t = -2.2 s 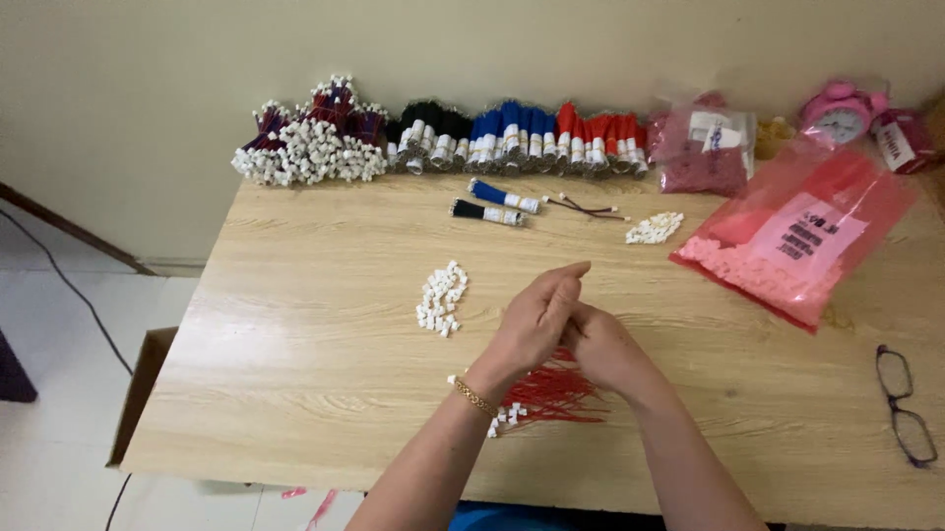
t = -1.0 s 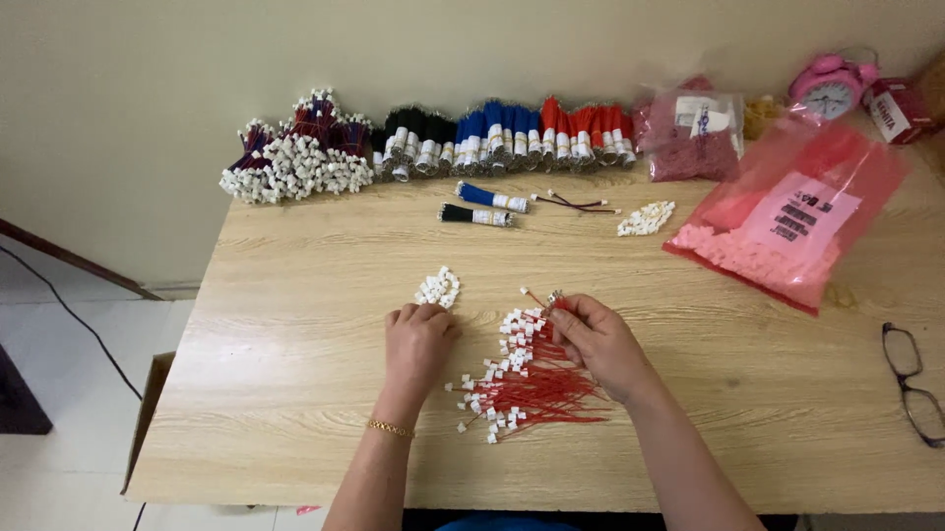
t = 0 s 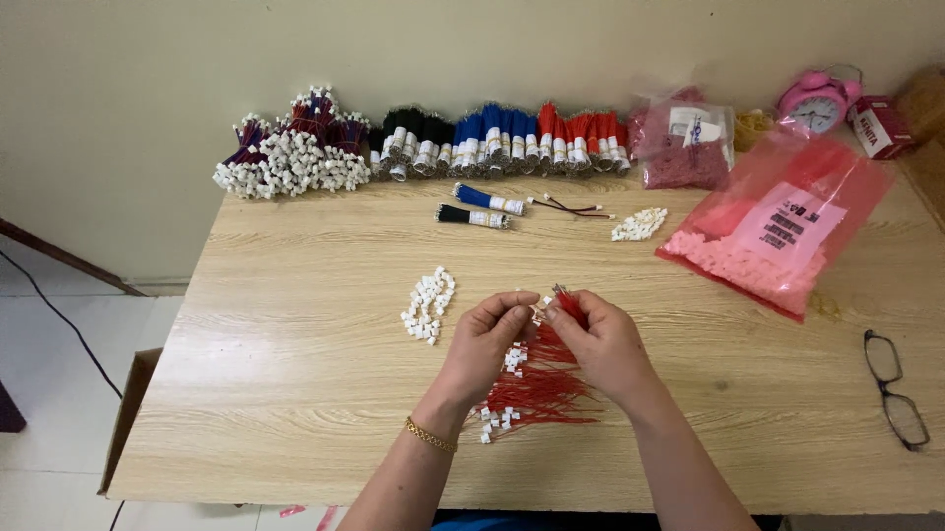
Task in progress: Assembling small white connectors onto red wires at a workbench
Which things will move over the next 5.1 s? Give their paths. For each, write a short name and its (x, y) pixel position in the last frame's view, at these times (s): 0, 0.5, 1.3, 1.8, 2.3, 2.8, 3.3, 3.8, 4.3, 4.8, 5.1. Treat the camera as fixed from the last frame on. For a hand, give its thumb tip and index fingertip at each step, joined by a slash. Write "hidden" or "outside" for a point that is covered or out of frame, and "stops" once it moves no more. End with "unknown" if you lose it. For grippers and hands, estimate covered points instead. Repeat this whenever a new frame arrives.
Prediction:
bunch of red wires: (569, 305) (564, 312) (565, 316) (557, 318) (597, 294) (544, 318) (540, 326) (558, 317) (556, 343) (565, 327) (561, 327)
small white connector: hidden hidden hidden hidden hidden (438, 335) (524, 319) (530, 319) (532, 340) (529, 321) (521, 319)
left hand: (523, 308)/(535, 301) (523, 313)/(530, 302) (525, 317)/(530, 304) (538, 320)/(541, 308) (450, 337)/(441, 321) (456, 340)/(447, 339) (521, 323)/(521, 323) (523, 322)/(527, 322) (542, 351)/(549, 354) (518, 321)/(530, 318) (513, 313)/(522, 312)
right hand: (550, 313)/(545, 312) (546, 315)/(546, 321) (543, 321)/(546, 323) (542, 316)/(545, 326) (588, 294)/(582, 300) (538, 323)/(537, 333) (533, 332)/(532, 342) (540, 323)/(538, 329) (550, 347)/(546, 355) (542, 334)/(540, 333) (540, 332)/(541, 337)

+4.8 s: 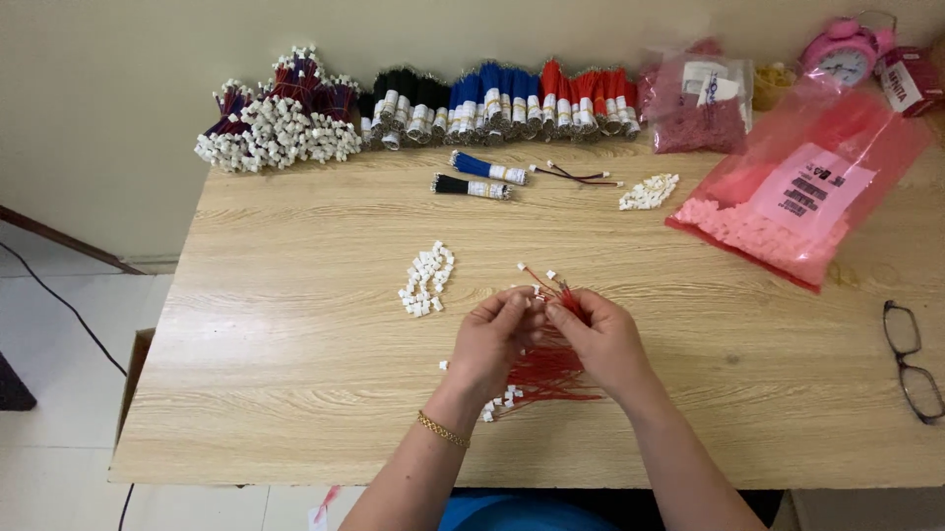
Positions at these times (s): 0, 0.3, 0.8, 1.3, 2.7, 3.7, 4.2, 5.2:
bunch of red wires: (570, 302) (566, 302) (559, 304) (555, 304) (542, 298) (558, 298) (555, 300) (582, 276)
left hand: (520, 297)/(532, 294) (515, 288)/(524, 288) (515, 294)/(523, 288) (532, 300)/(536, 293) (524, 300)/(525, 293) (512, 283)/(521, 280) (513, 287)/(520, 286) (441, 304)/(434, 289)
right hand: (545, 311)/(544, 309) (544, 309)/(545, 314) (542, 311)/(548, 316) (542, 311)/(553, 318) (535, 300)/(537, 307) (537, 304)/(537, 305) (539, 303)/(544, 301) (576, 281)/(569, 281)

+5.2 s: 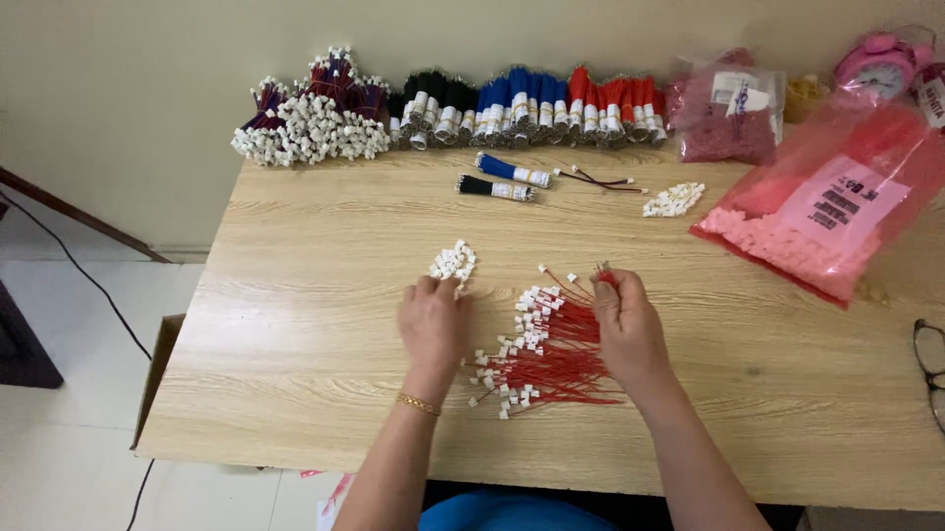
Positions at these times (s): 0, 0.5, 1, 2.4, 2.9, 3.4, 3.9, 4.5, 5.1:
bunch of red wires: (607, 279) (574, 294) (572, 297) (589, 302) (572, 304) (615, 283) (582, 296) (571, 299) (591, 300)
small white connector: hidden (511, 285) (553, 291) (550, 296) (553, 299) hidden hidden hidden hidden
left hand: (462, 301)/(456, 287) (513, 299)/(516, 289) (551, 294)/(553, 295) (542, 299)/(551, 286) (551, 299)/(560, 290) (509, 299)/(508, 278) (460, 283)/(458, 281) (548, 296)/(552, 290) (551, 296)/(553, 293)
right hand: (601, 284)/(593, 283) (566, 297)/(562, 305) (563, 297)/(560, 306) (570, 303)/(569, 302) (558, 307)/(568, 306) (600, 281)/(589, 286) (577, 292)/(570, 301) (568, 302)/(558, 301) (568, 302)/(564, 299)

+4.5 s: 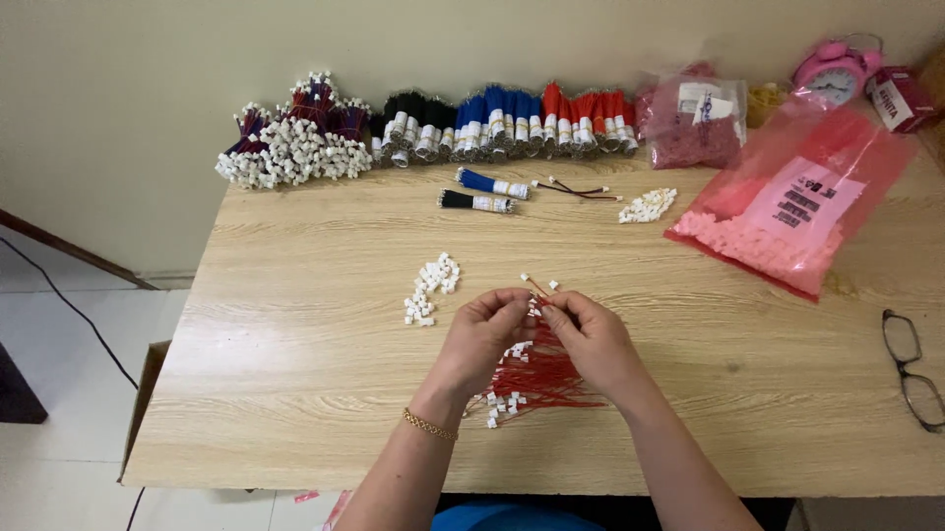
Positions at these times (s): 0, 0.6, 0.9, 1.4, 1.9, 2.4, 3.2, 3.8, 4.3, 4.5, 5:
bunch of red wires: (549, 305) (570, 305) (574, 307) (567, 310) (557, 310) (556, 312) (581, 274) (555, 281) (554, 278) (575, 275) (574, 281)
left hand: (528, 303)/(532, 298) (532, 303)/(534, 301) (526, 309)/(529, 295) (527, 310)/(532, 298) (529, 308)/(534, 299) (531, 310)/(537, 299) (467, 300)/(459, 282) (461, 288)/(461, 279) (538, 273)/(538, 272) (540, 275)/(543, 277) (518, 270)/(528, 278)
right hand: (547, 308)/(538, 307) (547, 308)/(544, 306) (548, 314)/(548, 312) (548, 312)/(552, 312) (540, 313)/(549, 313) (542, 314)/(548, 314) (578, 281)/(570, 284) (552, 286)/(545, 288) stops

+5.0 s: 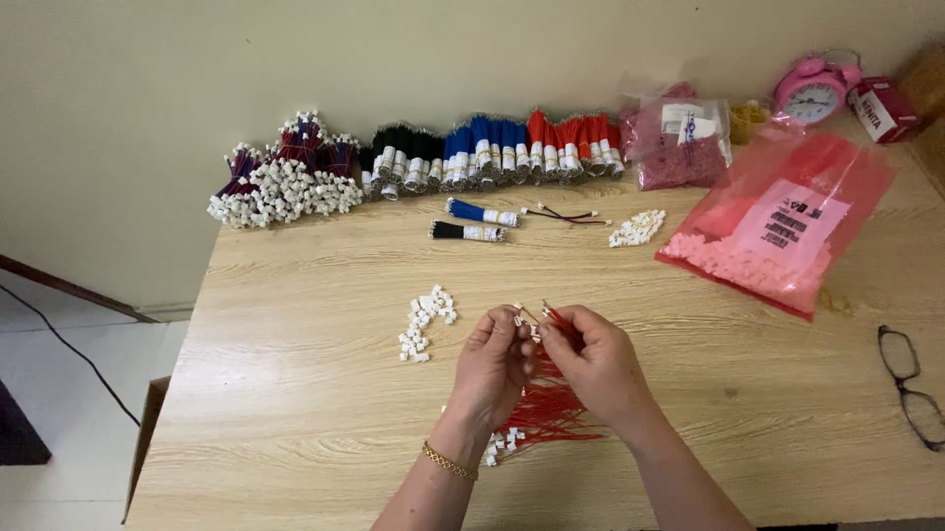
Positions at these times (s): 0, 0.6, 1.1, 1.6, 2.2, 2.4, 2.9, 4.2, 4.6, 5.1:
bunch of red wires: (561, 322) (561, 326) (554, 331) (541, 337) (560, 313) (539, 327) (538, 333) (554, 322) (550, 325) (540, 332)
left hand: (506, 310)/(517, 316) (519, 329)/(525, 318) (521, 332)/(527, 319) (528, 336)/(530, 327) (452, 323)/(442, 323) (447, 320)/(438, 320) (520, 332)/(522, 324) (524, 335)/(522, 315) (515, 333)/(521, 319) (523, 335)/(529, 325)

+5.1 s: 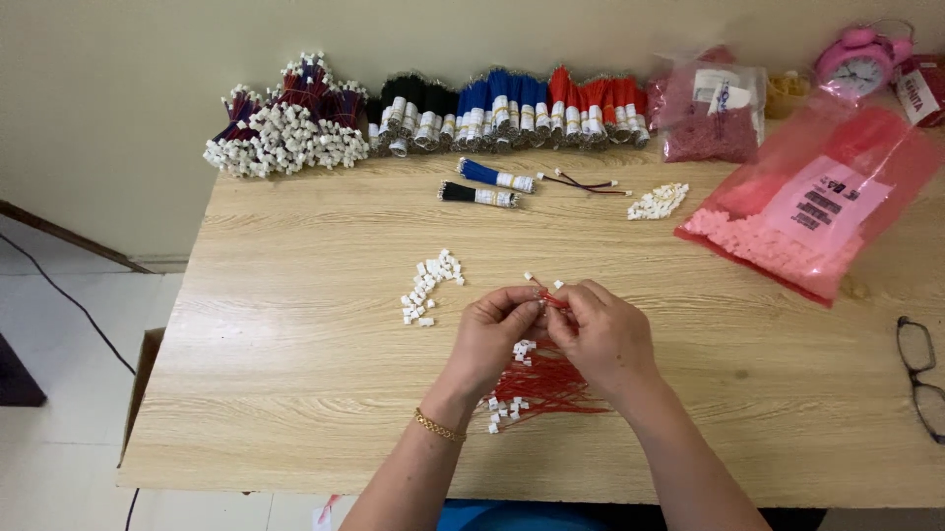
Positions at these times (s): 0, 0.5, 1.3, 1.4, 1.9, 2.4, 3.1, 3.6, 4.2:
bunch of red wires: (557, 302) (581, 286) (558, 293) (554, 297) (569, 296) (570, 296) (567, 303) (560, 300) (581, 282)
small white connector: hidden hidden (514, 287) (531, 292) (542, 297) (535, 302) (535, 301) (543, 298) hidden
left hand: (537, 304)/(544, 294) (498, 291)/(487, 274) (509, 294)/(515, 282) (528, 298)/(532, 285) (535, 300)/(539, 291) (539, 310)/(544, 288) (529, 302)/(537, 290) (537, 298)/(545, 291) (460, 277)/(461, 267)
right hand: (550, 310)/(556, 306) (570, 287)/(564, 296) (557, 301)/(551, 300) (555, 306)/(549, 302) (555, 308)/(552, 303) (555, 308)/(555, 305) (551, 312)/(557, 308) (550, 311)/(554, 308) (579, 291)/(568, 280)

